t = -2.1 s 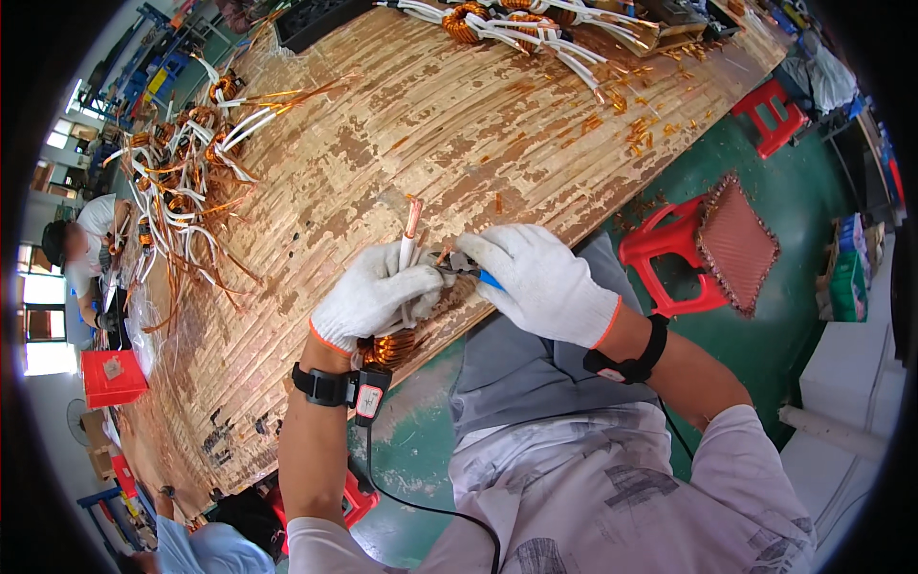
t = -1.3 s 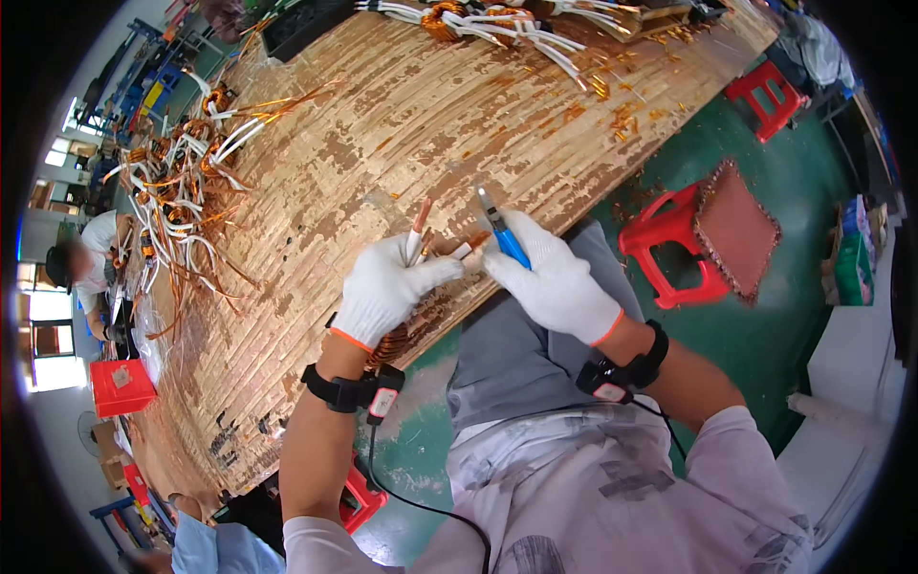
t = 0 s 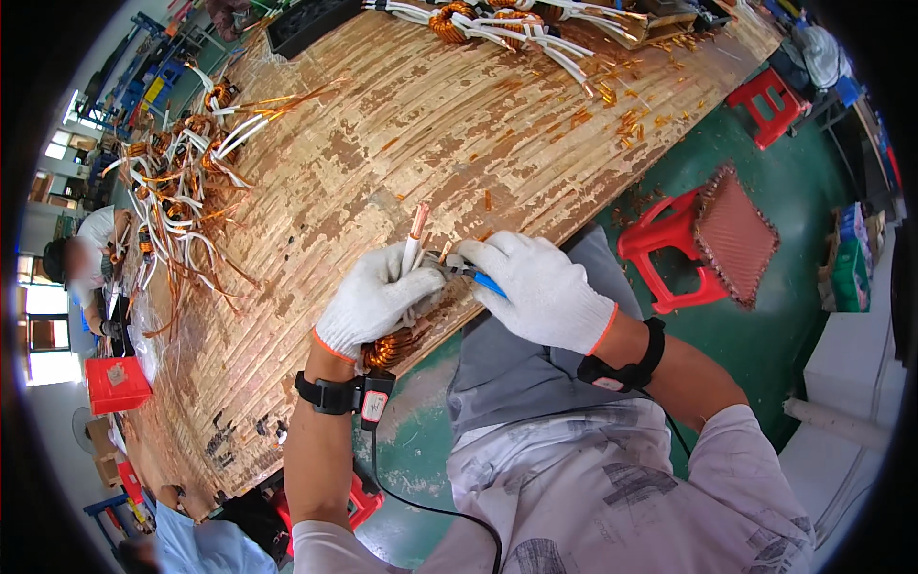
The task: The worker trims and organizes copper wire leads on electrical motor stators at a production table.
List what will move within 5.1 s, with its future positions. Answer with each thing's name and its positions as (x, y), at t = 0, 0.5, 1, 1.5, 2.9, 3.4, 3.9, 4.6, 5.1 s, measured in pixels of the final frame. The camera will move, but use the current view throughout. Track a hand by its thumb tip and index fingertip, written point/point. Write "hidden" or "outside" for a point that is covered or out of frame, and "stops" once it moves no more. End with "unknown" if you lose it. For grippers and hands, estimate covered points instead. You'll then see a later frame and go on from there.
blue-handled cutting pliers: (479, 277) (483, 288) (487, 288) (523, 250) (499, 249) (509, 255) (547, 221) (511, 241) (524, 253)
copper coil with white leads: (384, 346) (386, 356) (396, 349) (393, 343) (393, 342) (396, 339) (400, 334) (389, 331) (385, 334)
left hand: (439, 279)/(430, 288) (457, 285)/(437, 285) (467, 278)/(433, 283) (457, 265)/(439, 274) (445, 243)/(446, 249) (464, 248)/(453, 252) (477, 238)/(460, 245) (470, 244)/(461, 249) (487, 248)/(469, 247)
right hand: (475, 295)/(466, 252) (479, 318)/(467, 283) (477, 308)/(476, 268) (516, 267)/(519, 235) (501, 270)/(497, 231) (511, 275)/(505, 263) (531, 236)/(538, 211) (522, 263)/(516, 223) (520, 278)/(512, 245)

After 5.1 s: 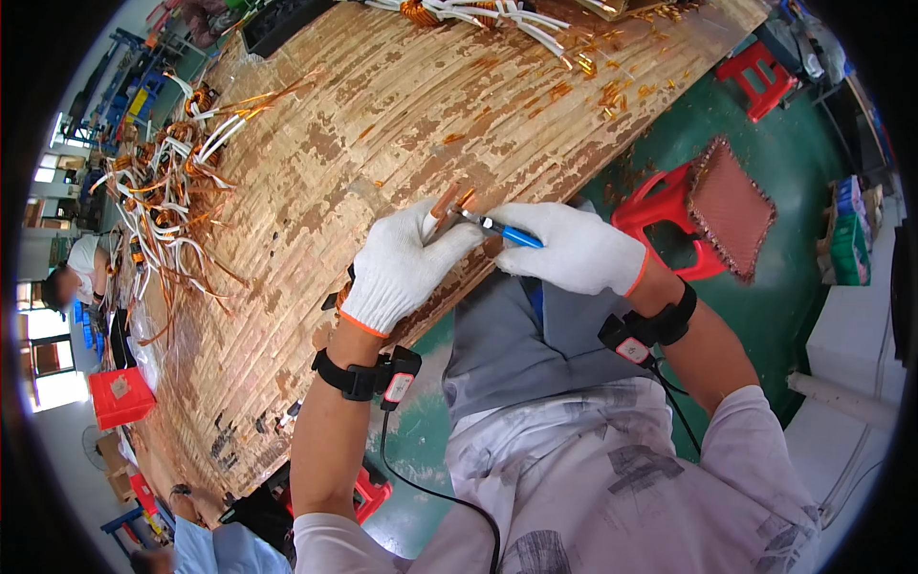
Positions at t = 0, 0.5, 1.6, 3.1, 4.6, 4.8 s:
blue-handled cutting pliers: (508, 231) (552, 178) (515, 254) (563, 209) (519, 217) (512, 211)
copper coil with white leads: (370, 321) (377, 312) (322, 280) (347, 323) (375, 304) (371, 298)
left hand: (469, 228)/(451, 228) (440, 209)/(435, 226) (328, 283)/(299, 216) (399, 204)/(385, 184) (478, 196)/(479, 208) (471, 202)/(474, 215)
right hand: (504, 256)/(495, 224) (532, 194)/(536, 175) (509, 272)/(496, 230) (553, 223)/(548, 183) (508, 241)/(498, 200) (505, 215)/(490, 174)

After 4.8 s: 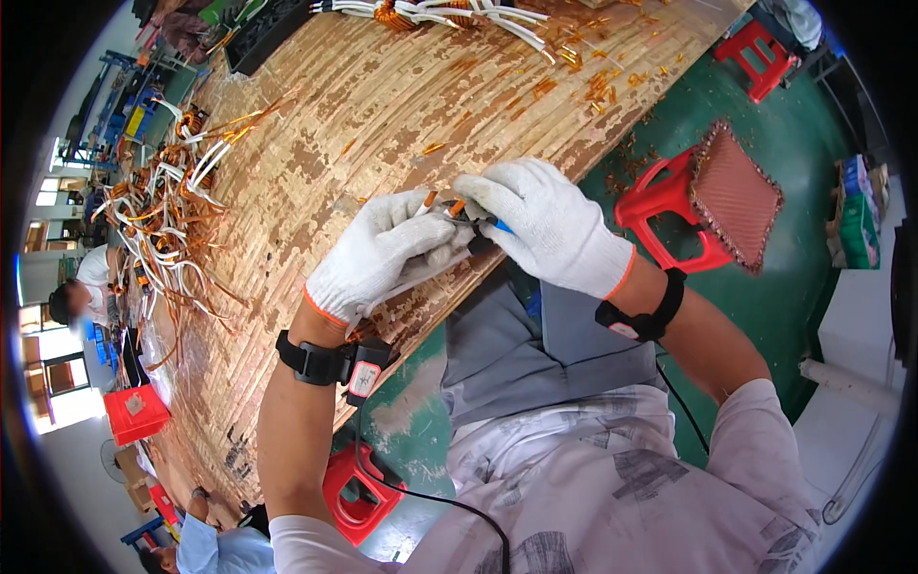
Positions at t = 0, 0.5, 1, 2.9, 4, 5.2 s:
blue-handled cutting pliers: (492, 222) (504, 209) (497, 220) (570, 213) (523, 205) (572, 192)
copper coil with white leads: (353, 323) (343, 327) (339, 332) (379, 306) (358, 344) (343, 337)
left hand: (445, 219)/(451, 231) (463, 203)/(447, 206) (472, 214)/(447, 219) (487, 213)/(473, 208) (471, 211)/(466, 218) (506, 224)/(462, 216)
right hand: (485, 227)/(466, 186) (484, 227)/(489, 194) (490, 238)/(493, 197) (557, 228)/(559, 204) (522, 223)/(527, 195) (557, 207)/(562, 186)

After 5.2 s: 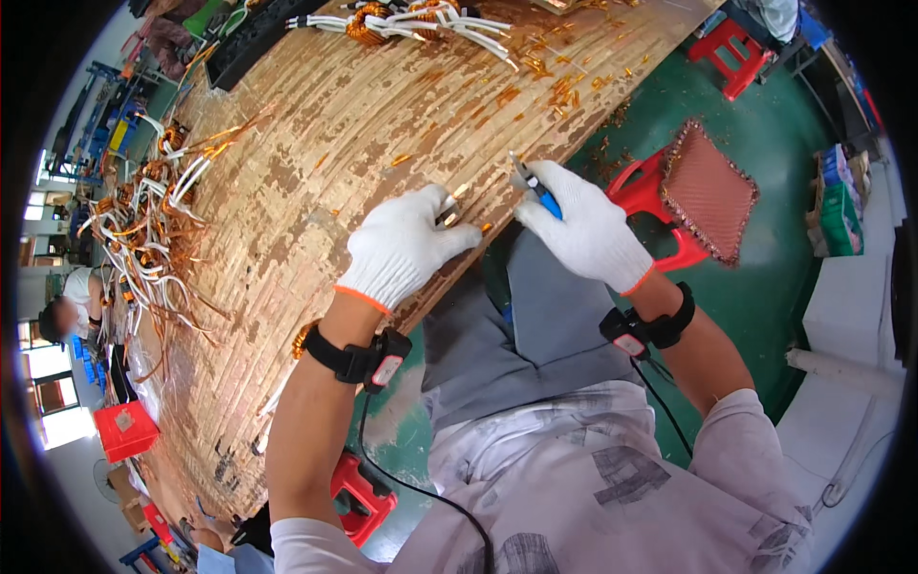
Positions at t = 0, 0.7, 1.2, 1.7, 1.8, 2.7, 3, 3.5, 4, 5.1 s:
blue-handled cutting pliers: (541, 194) (505, 226) (500, 227) (482, 214) (536, 170) (492, 142) (498, 138) (498, 141) stops
copper coil with white leads: (321, 342) (336, 350) hidden hidden hidden (330, 343) (316, 333) (337, 336) (273, 150) (374, 20)
left hand: (476, 227)/(433, 221) (456, 224)/(450, 232) (465, 234)/(448, 244) (465, 207)/(430, 210) (449, 194)/(412, 200) (439, 174)/(446, 168) (321, 262)/(296, 209) (369, 362)/(328, 295) (264, 126)/(280, 122) (315, 274)/(330, 274)
right hand: (526, 209)/(531, 189) (499, 239)/(498, 210) (498, 238)/(495, 206) (457, 222)/(467, 204) (512, 164)/(508, 164) (485, 149)/(486, 122) (491, 147)/(490, 121) (490, 149)/(495, 126) (490, 155)/(494, 125) (489, 150)/(496, 138)

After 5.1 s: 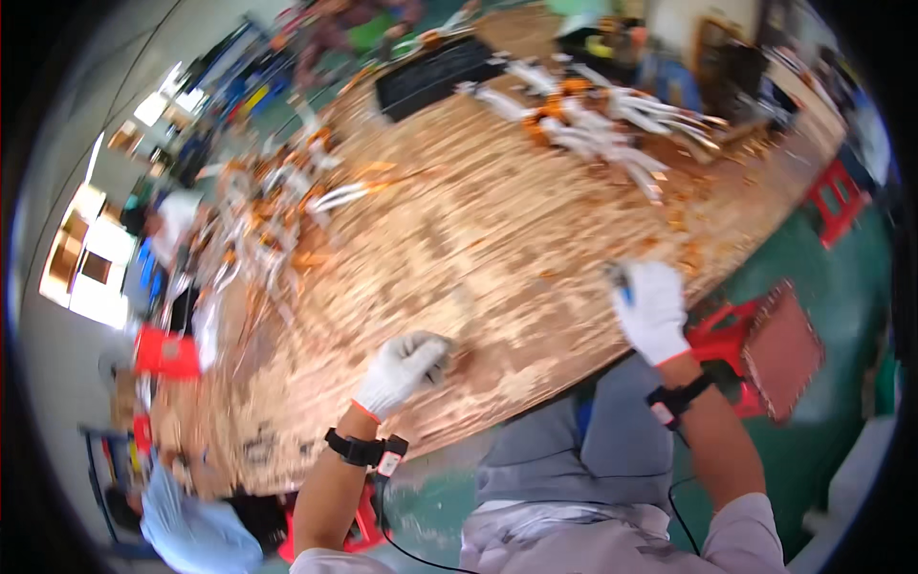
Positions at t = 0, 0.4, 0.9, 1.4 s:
blue-handled cutting pliers: (622, 286) (622, 264) (622, 269) (629, 272)
left hand: (438, 341)/(448, 344) (390, 400)/(405, 406) (391, 400)/(408, 406) (398, 400)/(412, 406)
right hand: (613, 286)/(622, 277) (610, 269)/(625, 256) (614, 274)/(625, 257) (618, 276)/(629, 262)

